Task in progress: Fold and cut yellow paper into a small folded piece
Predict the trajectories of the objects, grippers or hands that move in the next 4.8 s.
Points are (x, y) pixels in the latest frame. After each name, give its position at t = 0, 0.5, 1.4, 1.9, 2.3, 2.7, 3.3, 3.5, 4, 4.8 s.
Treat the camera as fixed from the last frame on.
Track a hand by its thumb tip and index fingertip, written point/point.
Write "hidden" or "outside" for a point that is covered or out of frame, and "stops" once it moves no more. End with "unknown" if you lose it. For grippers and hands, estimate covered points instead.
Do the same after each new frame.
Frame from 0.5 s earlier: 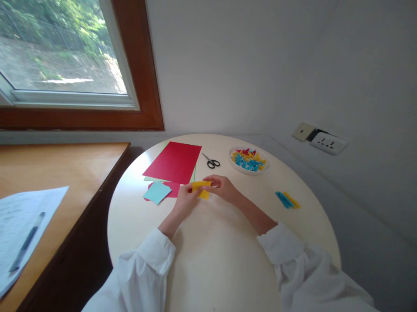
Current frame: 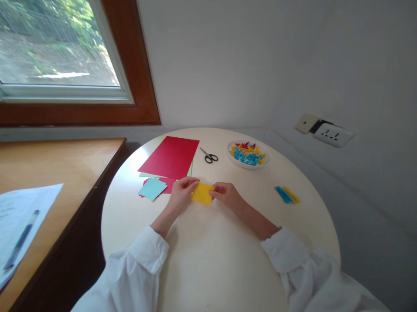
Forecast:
yellow origami paper square: (203, 193) (212, 192) (210, 189) (211, 190) (212, 188) (213, 188) (214, 185) (214, 187) (212, 194) (213, 194)
left hand: (200, 182)/(200, 182) (203, 187)/(203, 188) (199, 189)/(203, 180) (199, 190)/(202, 182) (202, 192)/(206, 184) (208, 193)/(208, 188) (210, 191)/(209, 192) (211, 191)/(209, 194) (214, 193)/(207, 183) (214, 192)/(207, 185)
right hand: (208, 193)/(210, 195) (216, 186)/(216, 187) (226, 192)/(214, 187) (221, 192)/(215, 189) (221, 190)/(218, 188) (219, 194)/(217, 187) (220, 191)/(221, 191) (220, 192)/(222, 194) (216, 198)/(218, 199) (216, 198)/(218, 199)

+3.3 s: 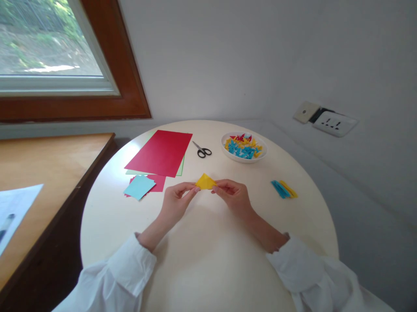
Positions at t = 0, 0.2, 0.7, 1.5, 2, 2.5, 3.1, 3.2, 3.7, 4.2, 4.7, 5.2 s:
yellow origami paper square: (205, 182) (205, 184) (203, 191) (203, 192) (203, 192) (202, 192) (201, 190) stops
left hand: (200, 189)/(200, 189) (201, 189)/(199, 192) (204, 191)/(197, 180) (203, 190)/(198, 182) (204, 190)/(199, 184) stops
right hand: (212, 188)/(213, 188) (211, 189)/(213, 191) (207, 196)/(209, 197) (207, 196)/(210, 196) (207, 196)/(210, 196) (207, 194)/(213, 189) (211, 188)/(211, 186) (212, 187)/(210, 184) (207, 193)/(211, 183) (203, 194)/(207, 184) (201, 196)/(206, 184) (201, 195)/(205, 187)

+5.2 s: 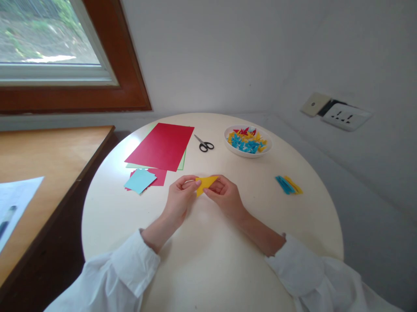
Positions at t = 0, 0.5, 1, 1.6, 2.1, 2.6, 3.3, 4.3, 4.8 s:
right hand: (203, 190)/(207, 182) (203, 191)/(207, 180) (201, 194)/(202, 185) (199, 196)/(200, 185) (200, 192)/(200, 185) (202, 191)/(201, 193) (201, 195)/(202, 198) (204, 191)/(204, 194) (207, 187)/(205, 190)

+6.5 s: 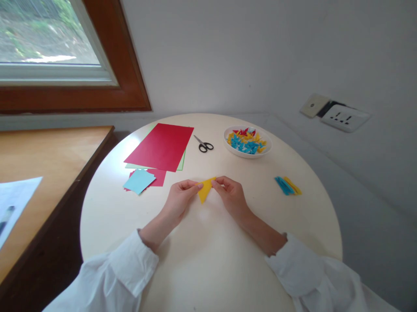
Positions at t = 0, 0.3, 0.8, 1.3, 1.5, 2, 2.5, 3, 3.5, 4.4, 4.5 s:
yellow origami paper square: (205, 189) (205, 189) (206, 190) (204, 189) (203, 188) (202, 188) (205, 189) (203, 190) (198, 186) (206, 178) (207, 178)
left hand: (205, 185)/(201, 187) (205, 185)/(201, 188) (207, 185)/(202, 189) (205, 184)/(202, 189) (205, 184)/(200, 189) (207, 185)/(198, 190) (206, 188)/(201, 191) (200, 181)/(196, 185) (194, 176)/(191, 181) (195, 177)/(196, 175) (198, 181)/(199, 178)
right hand: (212, 182)/(211, 186) (212, 181)/(211, 186) (215, 179)/(213, 183) (210, 187)/(205, 179) (210, 187)/(205, 182) (211, 187)/(208, 185) (211, 192)/(207, 192) (213, 194)/(204, 190) (208, 196)/(200, 194) (215, 182)/(212, 181) (215, 181)/(211, 181)

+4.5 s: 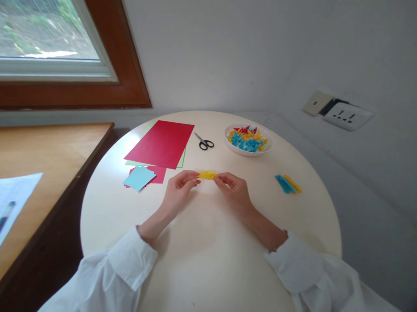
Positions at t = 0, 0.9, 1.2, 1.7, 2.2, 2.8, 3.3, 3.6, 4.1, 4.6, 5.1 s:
yellow origami paper square: (207, 175) (207, 179) (206, 180) (207, 179) (207, 179) (206, 181) (205, 186) (204, 188) (203, 186) (201, 182) (201, 183)
left hand: (198, 179)/(199, 176) (202, 183)/(199, 183) (203, 185)/(200, 181) (204, 184)/(199, 178) (205, 185)/(199, 179) (205, 186)/(204, 188) (200, 191)/(204, 191) (203, 192)/(204, 195) (208, 193)/(207, 196) (205, 187)/(205, 191) (206, 187)/(205, 192)
right hand: (215, 179)/(212, 179) (209, 183)/(210, 182) (209, 184)/(213, 181) (208, 186)/(212, 176) (208, 185)/(213, 176) (207, 187)/(211, 180) (210, 189)/(205, 188) (208, 190)/(205, 189) (208, 189)/(207, 189) stops

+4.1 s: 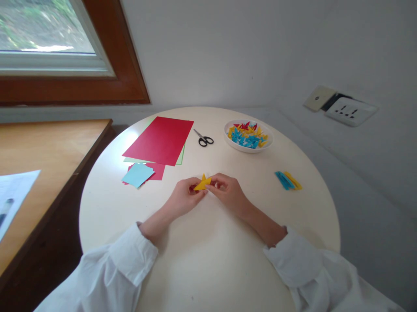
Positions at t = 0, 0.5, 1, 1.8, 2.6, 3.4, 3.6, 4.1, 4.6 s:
left hand: (207, 190)/(206, 193) (204, 184)/(205, 187) (206, 184)/(204, 188) (206, 182)/(205, 183) (204, 183)/(203, 182) (201, 184)/(204, 183) (201, 184)/(204, 184) (202, 187)/(206, 187) (208, 185)/(209, 186)

